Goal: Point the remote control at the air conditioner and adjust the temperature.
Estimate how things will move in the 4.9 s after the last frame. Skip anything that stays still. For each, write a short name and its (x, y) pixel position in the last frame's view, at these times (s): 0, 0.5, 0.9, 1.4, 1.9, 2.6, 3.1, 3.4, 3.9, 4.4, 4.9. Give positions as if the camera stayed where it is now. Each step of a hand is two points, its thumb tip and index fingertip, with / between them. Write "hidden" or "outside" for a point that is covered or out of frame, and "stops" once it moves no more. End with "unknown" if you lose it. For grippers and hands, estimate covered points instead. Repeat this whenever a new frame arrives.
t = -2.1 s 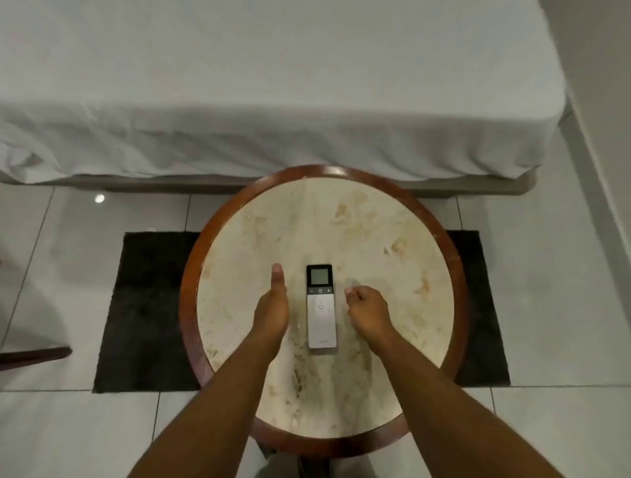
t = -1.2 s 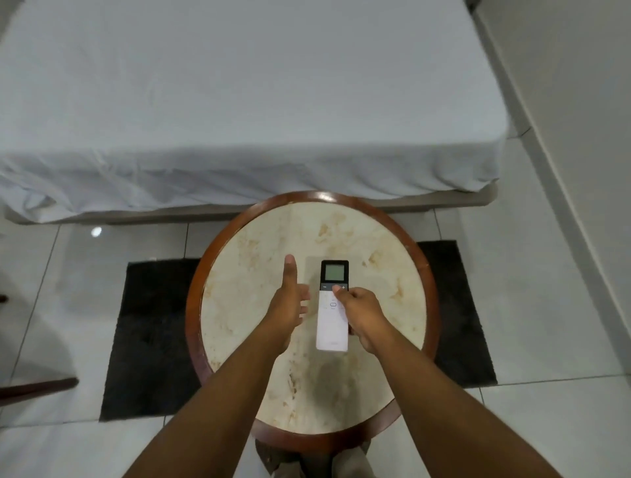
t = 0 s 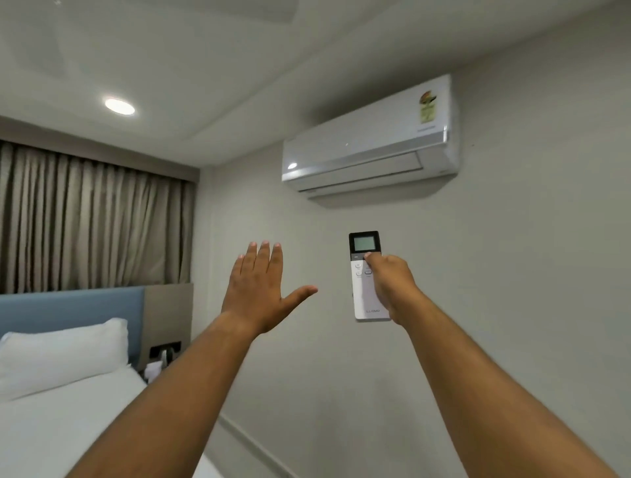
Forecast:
white remote control with black display: (369, 276) (402, 238) (411, 229) (409, 231) (401, 239) (394, 238) (393, 235) (395, 230) (400, 220) (401, 219) (407, 222)
left hand: (313, 285)/(275, 238) (349, 223)/(309, 175) (357, 227)/(315, 179) (356, 223)/(315, 173) (351, 228)/(312, 179) (342, 231)/(302, 178) (342, 229)/(301, 174) (343, 227)/(300, 171) (344, 222)/(297, 166) (351, 221)/(301, 158) (357, 225)/(305, 162)
right hand: (372, 256)/(370, 269) (406, 218)/(408, 232) (411, 207)/(411, 224) (407, 209)/(401, 223) (400, 218)/(397, 225) (393, 230)/(386, 229) (389, 225)/(384, 226) (393, 223)/(386, 220) (397, 213)/(389, 209) (398, 211)/(390, 207) (403, 212)/(394, 208)

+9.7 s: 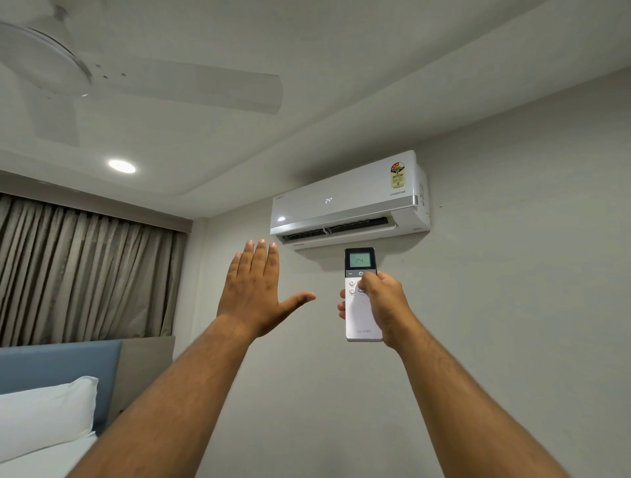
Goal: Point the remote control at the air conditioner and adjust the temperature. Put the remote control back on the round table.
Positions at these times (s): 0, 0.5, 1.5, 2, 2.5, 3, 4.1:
white remote control with black display: (363, 294) (360, 294) (358, 291) (354, 294) (288, 313) (127, 382) hidden
left hand: (310, 293)/(269, 241) (303, 295)/(264, 243) (300, 292)/(260, 240) (297, 287)/(257, 244) (242, 289)/(245, 300) (106, 366)/(115, 371) unknown
right hand: (360, 285)/(354, 281) (358, 286)/(351, 281) (357, 283)/(350, 280) (362, 284)/(347, 285) (298, 304)/(283, 307) (148, 365)/(130, 372) unknown

